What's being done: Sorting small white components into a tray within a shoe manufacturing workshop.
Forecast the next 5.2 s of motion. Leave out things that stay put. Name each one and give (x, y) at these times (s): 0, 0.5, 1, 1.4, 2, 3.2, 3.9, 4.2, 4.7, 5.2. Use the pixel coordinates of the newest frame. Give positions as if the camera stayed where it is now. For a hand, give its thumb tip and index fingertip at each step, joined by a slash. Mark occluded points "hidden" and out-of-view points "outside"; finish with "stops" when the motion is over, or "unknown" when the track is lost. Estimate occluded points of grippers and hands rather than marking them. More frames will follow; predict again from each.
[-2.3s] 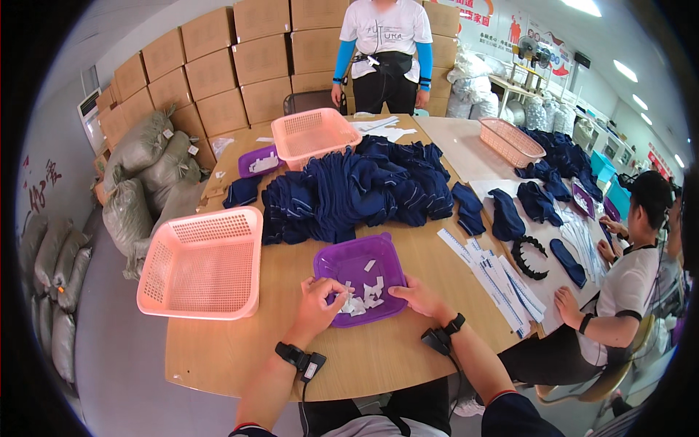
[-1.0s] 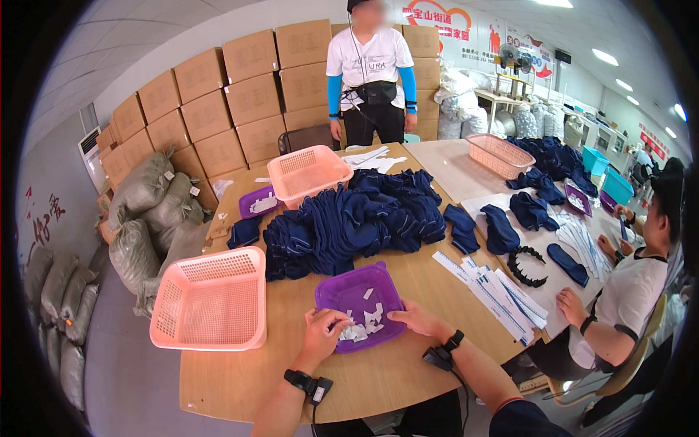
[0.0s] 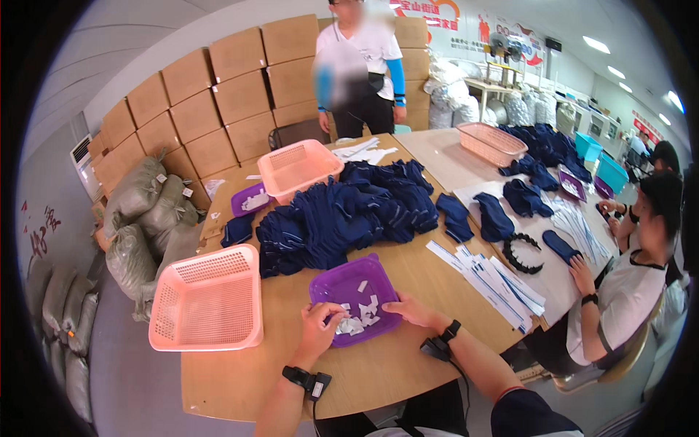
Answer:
left hand: (345, 314)/(344, 313) (360, 306)/(360, 302) (362, 304)/(361, 298) (327, 313)/(322, 309) (330, 310)/(331, 304) (331, 314)/(331, 311) unknown
right hand: (383, 305)/(375, 292) (379, 304)/(370, 291) (362, 303)/(354, 290) (380, 305)/(369, 294) (377, 307)/(366, 295) (379, 305)/(368, 293) (369, 303)/(357, 290) (365, 302)/(354, 289) stops

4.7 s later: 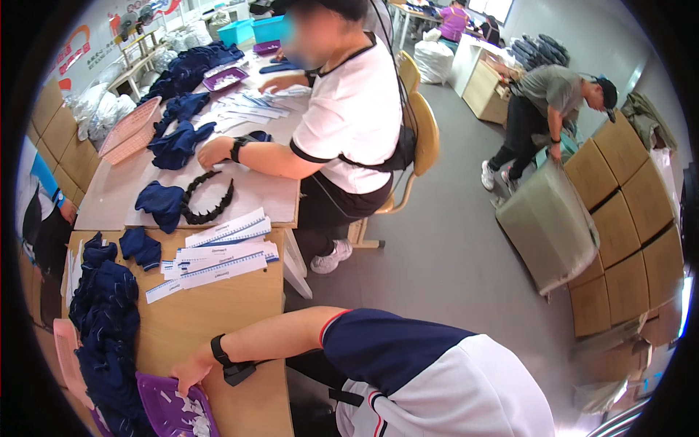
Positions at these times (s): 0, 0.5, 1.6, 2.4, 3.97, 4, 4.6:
right hand: (184, 398)/(173, 395) (184, 399)/(176, 398) (194, 349)/(180, 350) (189, 391)/(178, 389) stops

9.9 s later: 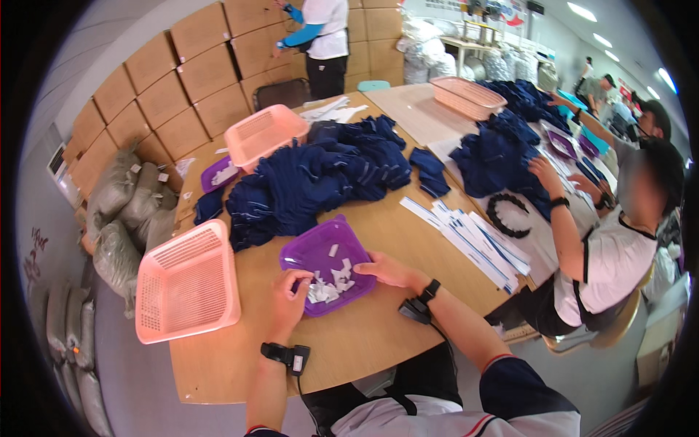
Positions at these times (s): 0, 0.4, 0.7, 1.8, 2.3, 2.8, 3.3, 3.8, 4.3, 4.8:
left hand: (308, 281)/(309, 277) (303, 280)/(304, 277) (302, 282)/(304, 278) (296, 283)/(297, 278) (297, 283)/(298, 278) (301, 283)/(302, 278) (301, 283)/(302, 278) (301, 282)/(302, 277) (313, 293)/(311, 277) (324, 300)/(322, 282)

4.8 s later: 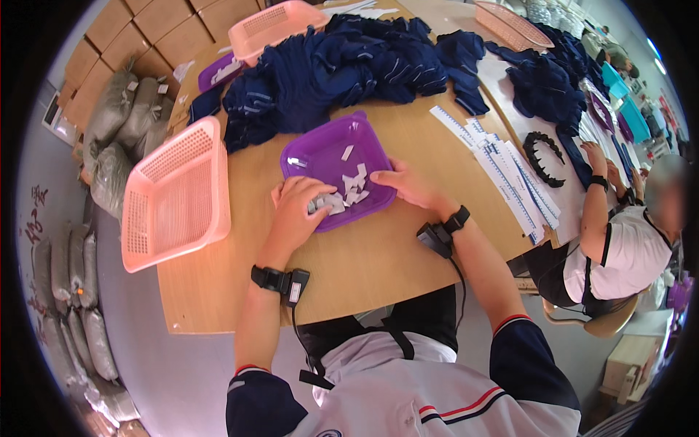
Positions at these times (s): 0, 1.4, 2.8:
left hand: (330, 213)/(331, 192) (325, 194)/(318, 194) (314, 194)/(312, 192)

